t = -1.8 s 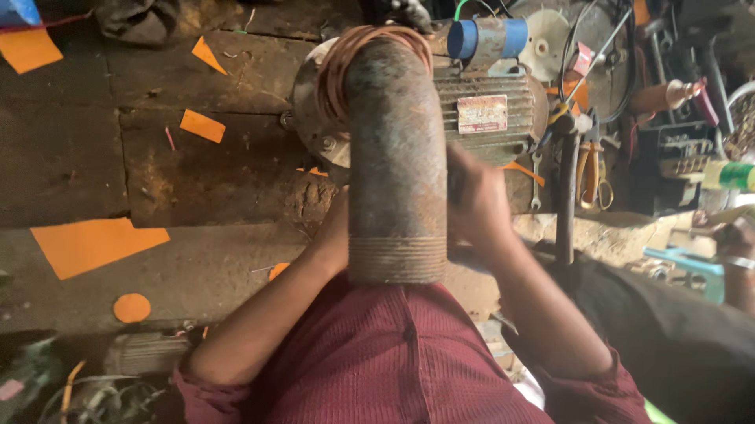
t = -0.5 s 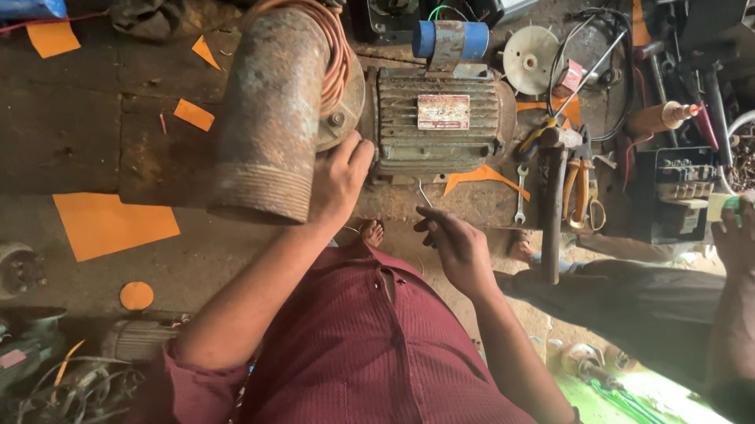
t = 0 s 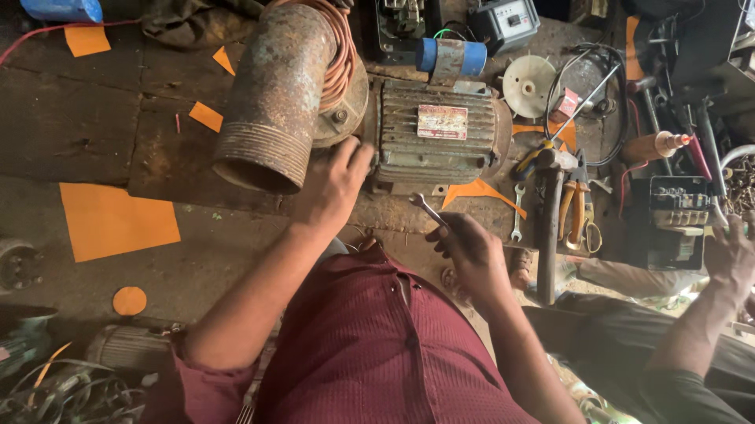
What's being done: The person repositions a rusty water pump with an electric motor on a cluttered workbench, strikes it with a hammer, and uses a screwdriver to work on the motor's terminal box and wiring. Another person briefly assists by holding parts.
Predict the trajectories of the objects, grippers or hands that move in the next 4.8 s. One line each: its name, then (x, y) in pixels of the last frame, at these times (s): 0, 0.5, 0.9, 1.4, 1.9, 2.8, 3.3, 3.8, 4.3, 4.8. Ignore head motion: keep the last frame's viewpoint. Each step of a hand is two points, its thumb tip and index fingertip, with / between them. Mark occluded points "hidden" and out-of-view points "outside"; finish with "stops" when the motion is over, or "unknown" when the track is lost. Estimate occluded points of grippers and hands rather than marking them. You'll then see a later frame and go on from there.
small steel wrench: (432, 213) (391, 158) hidden hidden hidden hidden hidden hidden hidden hidden
left hand: (363, 166)/(364, 153) (356, 178)/(357, 155) (354, 188)/(364, 170) (352, 210)/(356, 193) (350, 205)/(361, 188) (353, 205)/(359, 172) (349, 203)/(362, 174) (346, 202)/(359, 176) (348, 201)/(363, 174) (356, 199)/(365, 176)
right hand: (441, 231)/(436, 219) (394, 156)/(403, 157) (417, 161)/(419, 162) (405, 240)/(409, 226) (419, 182)/(423, 185) (442, 178)/(438, 179) (398, 237)/(404, 223) (374, 191)/(389, 169) (417, 175)/(423, 180) (381, 219)/(393, 202)

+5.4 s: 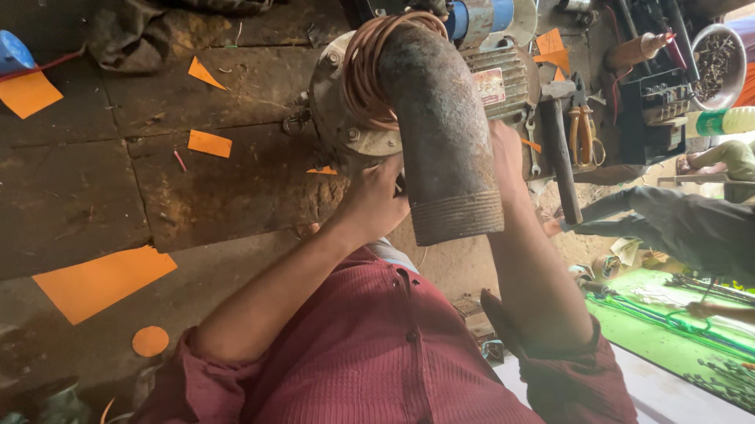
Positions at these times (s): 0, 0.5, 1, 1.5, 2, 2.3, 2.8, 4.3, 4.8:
left hand: (417, 187)/(418, 159) (405, 190)/(412, 163) (413, 188)/(412, 163) (419, 190)/(418, 161) (411, 186)/(408, 162) (414, 191)/(412, 163) (417, 189)/(410, 162) (420, 199)/(426, 174) (417, 205)/(422, 188)
right hand: (451, 154)/(458, 150) (447, 207)/(452, 183) (422, 175)/(423, 161) (472, 163)/(469, 160) (425, 190)/(433, 165) (460, 152)/(465, 147) (415, 189)/(420, 159) (462, 139)/(464, 144) (453, 135)/(444, 133)

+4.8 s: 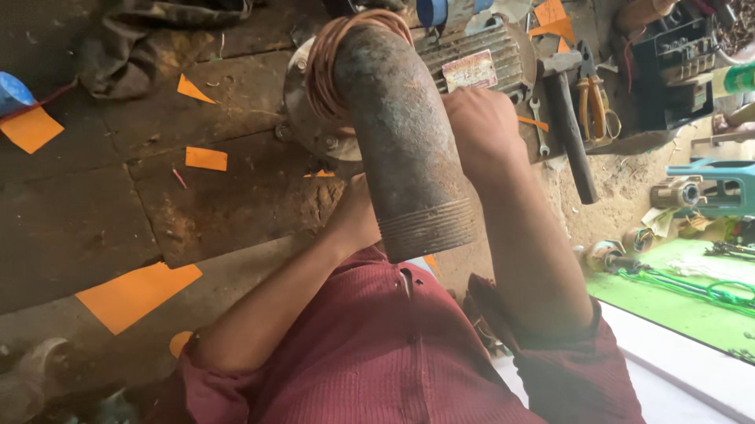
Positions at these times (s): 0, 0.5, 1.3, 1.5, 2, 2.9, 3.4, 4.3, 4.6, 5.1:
left hand: (414, 201)/(418, 183) (410, 200)/(413, 180) (417, 202)/(421, 181) (415, 198)/(415, 182) (417, 206)/(419, 183) (411, 208)/(412, 179) (423, 205)/(421, 168) (419, 206)/(420, 178) (412, 207)/(411, 182) (348, 200)/(337, 183)
right hand: (447, 123)/(439, 122) (389, 203)/(390, 189) (447, 168)/(443, 146) (399, 191)/(391, 163) (462, 165)/(451, 159) (416, 215)/(426, 179) (456, 139)/(448, 136) (464, 175)/(445, 158) (439, 149)/(438, 149) (423, 188)/(428, 186)

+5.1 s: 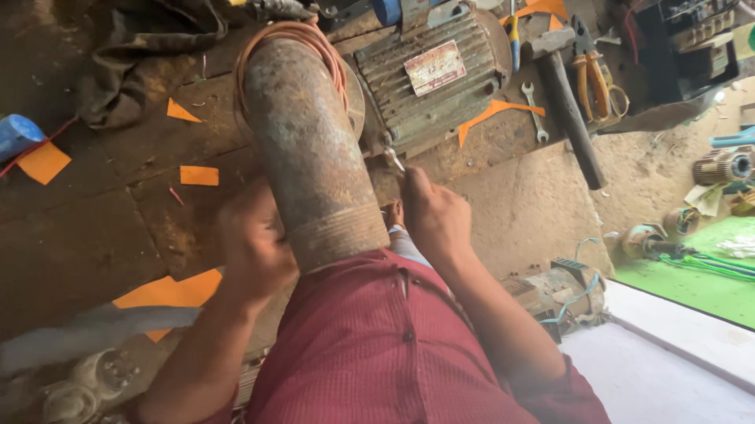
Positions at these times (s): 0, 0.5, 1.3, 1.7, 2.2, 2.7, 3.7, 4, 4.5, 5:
rusty water pump with electric motor and pipe: (366, 94) (363, 106) (358, 78) (363, 43) (403, 74) (362, 98) (391, 149) (413, 106) (423, 110) (436, 111)
small steel wrench: (399, 165) (393, 158) (390, 156) (388, 160) (384, 163) (501, 134) (341, 31) hidden hidden hidden
left hand: (309, 208)/(297, 192) (359, 288)/(384, 180) (342, 266)/(373, 181) (335, 266)/(370, 193) (275, 33)/outside outside (500, 234)/(465, 164) (586, 124)/(548, 68) outside (306, 47)/(289, 46)
right hand: (404, 187)/(410, 185) (400, 181)/(407, 175) (384, 186)/(392, 173) (384, 165)/(390, 182) (384, 175)/(392, 186) (489, 139)/(480, 126) (354, 46)/(331, 26) (409, 5)/(379, 3) (589, 107)/(580, 79) (578, 78)/(564, 56)

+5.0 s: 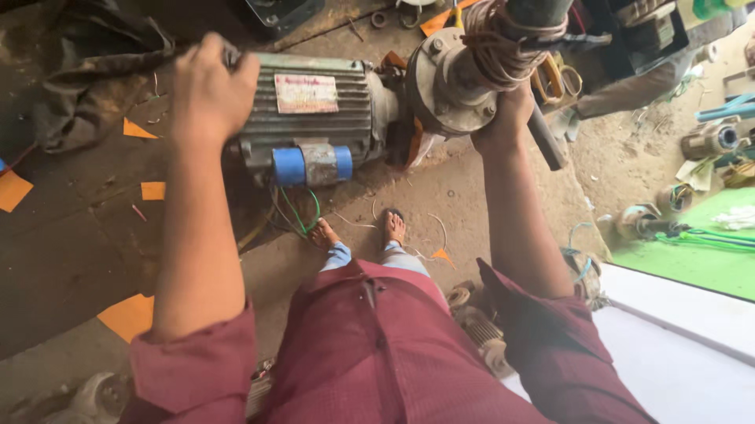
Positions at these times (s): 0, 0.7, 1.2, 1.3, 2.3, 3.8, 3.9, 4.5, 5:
rusty water pump with electric motor and pipe: (383, 106) (347, 101) (350, 102) (349, 103) (350, 101) (341, 111) stops
small steel wrench: hidden (425, 183) (366, 164) (367, 162) hidden (361, 174) (362, 173) hidden hidden
left hand: (244, 55)/(229, 56) (208, 77)/(205, 71) (318, 95)/(300, 64) (316, 95)/(298, 65) (309, 84)/(291, 66) (300, 90)/(284, 77) stops
right hand: (513, 60)/(500, 40) (432, 179)/(422, 187) (362, 172)/(358, 157) (359, 170)/(355, 156) (347, 170)/(341, 160) (356, 181)/(358, 164) (356, 182)/(358, 165) (361, 191)/(356, 176) (349, 175)/(347, 167)

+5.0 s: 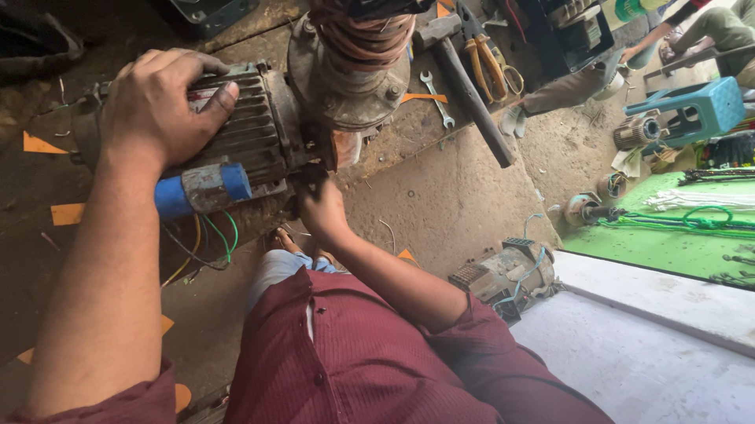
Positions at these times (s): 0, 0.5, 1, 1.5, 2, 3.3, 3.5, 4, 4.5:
rusty water pump with electric motor and pipe: (281, 112) (277, 114) (281, 113) (285, 103) (291, 101) stops
left hand: (229, 90)/(216, 78) (224, 91)/(210, 79) (225, 93)/(213, 82) (237, 84)/(214, 73) (241, 81)/(216, 68) stops
right hand: (297, 182)/(296, 173) (308, 185)/(307, 168) (298, 188)/(291, 178) (311, 185)/(306, 168) (317, 184)/(309, 164) (316, 182)/(311, 160) (314, 175)/(308, 153) (303, 177)/(301, 159) (317, 185)/(312, 166)

